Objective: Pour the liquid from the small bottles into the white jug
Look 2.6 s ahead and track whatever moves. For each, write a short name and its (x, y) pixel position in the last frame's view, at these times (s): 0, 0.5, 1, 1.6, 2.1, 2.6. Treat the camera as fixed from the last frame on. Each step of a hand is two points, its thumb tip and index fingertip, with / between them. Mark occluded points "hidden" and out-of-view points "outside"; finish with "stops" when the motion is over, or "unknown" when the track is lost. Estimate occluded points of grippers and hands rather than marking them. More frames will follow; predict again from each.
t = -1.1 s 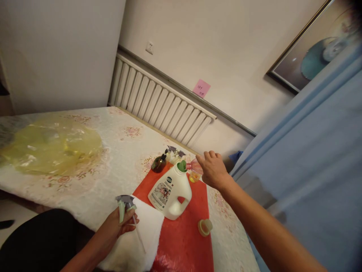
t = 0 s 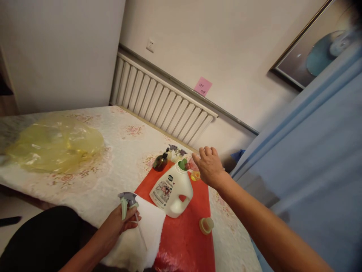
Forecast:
clear pink bottle: (195, 164) (195, 167) (198, 176) (187, 220) (183, 224) (181, 228)
grey spray head with green trigger: (128, 201) (130, 199) (141, 185) (163, 166) (176, 195) (175, 208)
left hand: (140, 205)/(137, 210) (141, 203)/(138, 207) (155, 192)/(150, 193) (180, 175)/(172, 174) (187, 208)/(183, 192) (185, 217)/(183, 212)
right hand: (200, 165)/(194, 155) (202, 170)/(196, 158) (198, 184)/(198, 167) (187, 228)/(187, 203) (180, 236)/(185, 202) (179, 235)/(183, 206)

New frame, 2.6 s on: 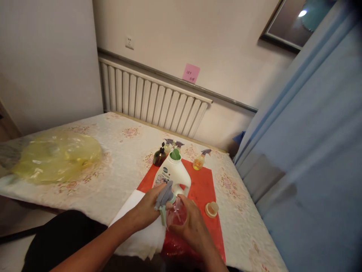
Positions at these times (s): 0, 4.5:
grey spray head with green trigger: (165, 196) (174, 151)
ribbed yellow bottle: (199, 162) (213, 161)
grey spray head with pink trigger: (206, 152) (225, 147)
left hand: (175, 204)/(173, 199) (147, 206)/(146, 201)
right hand: (175, 221)/(178, 194) (209, 161)/(217, 158)

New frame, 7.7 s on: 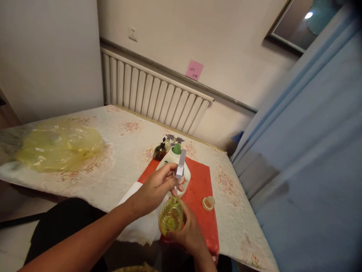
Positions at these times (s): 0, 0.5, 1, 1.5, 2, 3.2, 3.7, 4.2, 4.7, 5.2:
ribbed yellow bottle: (171, 217) (182, 210) (196, 162) (192, 157) (192, 155) (192, 154) stops
grey spray head with pink trigger: (181, 164) (131, 144) (134, 180) stops
left hand: (182, 173)/(181, 172) (140, 149)/(141, 148) (136, 189)/(137, 183) stops
right hand: (168, 234)/(171, 200) (178, 225)/(182, 194) (194, 171)/(196, 155) (197, 165)/(194, 150) (198, 162)/(194, 149) (200, 159)/(194, 147) (201, 159)/(194, 146) (201, 158)/(194, 146) (201, 156)/(194, 146) (201, 154)/(193, 144)

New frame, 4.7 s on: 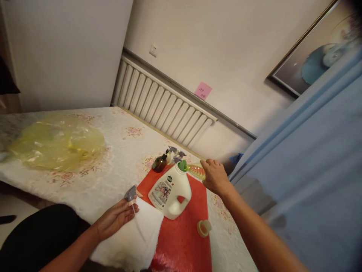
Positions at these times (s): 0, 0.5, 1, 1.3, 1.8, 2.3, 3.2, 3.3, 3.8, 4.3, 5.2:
ribbed yellow bottle: (197, 171) (197, 170) (197, 168) (196, 167) (196, 167) (195, 166) (195, 166) (195, 166) (195, 167) (197, 171) (197, 206)
grey spray head with pink trigger: (131, 194) (131, 194) (131, 194) (131, 194) (131, 194) (131, 194) (131, 194) (131, 194) (131, 194) (132, 192) (152, 152)
left hand: (132, 203)/(135, 197) (131, 203)/(135, 198) (131, 203)/(135, 198) (131, 203)/(135, 198) (130, 203)/(134, 198) (131, 203)/(134, 199) (131, 204)/(134, 198) (131, 204)/(134, 198) (131, 203)/(134, 198) (134, 201)/(136, 197) (158, 161)/(158, 158)
right hand: (208, 177)/(201, 164) (208, 175)/(201, 162) (207, 173)/(200, 161) (206, 172)/(199, 160) (205, 171)/(199, 160) (205, 171)/(198, 160) (205, 171)/(198, 160) (205, 170)/(198, 160) (205, 170)/(199, 160) (205, 179)/(200, 164) (197, 214)/(198, 193)

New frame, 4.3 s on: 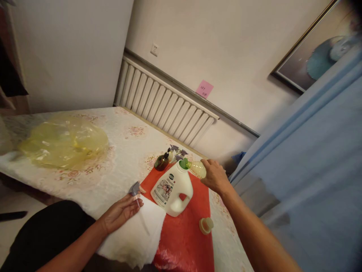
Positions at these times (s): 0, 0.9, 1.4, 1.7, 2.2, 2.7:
ribbed yellow bottle: (199, 169) (198, 203) (188, 213) (180, 213) (178, 221) (175, 227)
grey spray head with pink trigger: (135, 189) (153, 150) (164, 161) (177, 181) (177, 188) (180, 190)
left hand: (137, 198)/(139, 194) (160, 158)/(160, 155) (170, 170)/(170, 166) (184, 192)/(184, 185) (181, 200)/(184, 192) (182, 202)/(185, 197)
right hand: (206, 176)/(201, 162) (198, 210)/(199, 190) (188, 220)/(190, 198) (177, 225)/(183, 199) (172, 233)/(177, 202) (170, 242)/(174, 206)

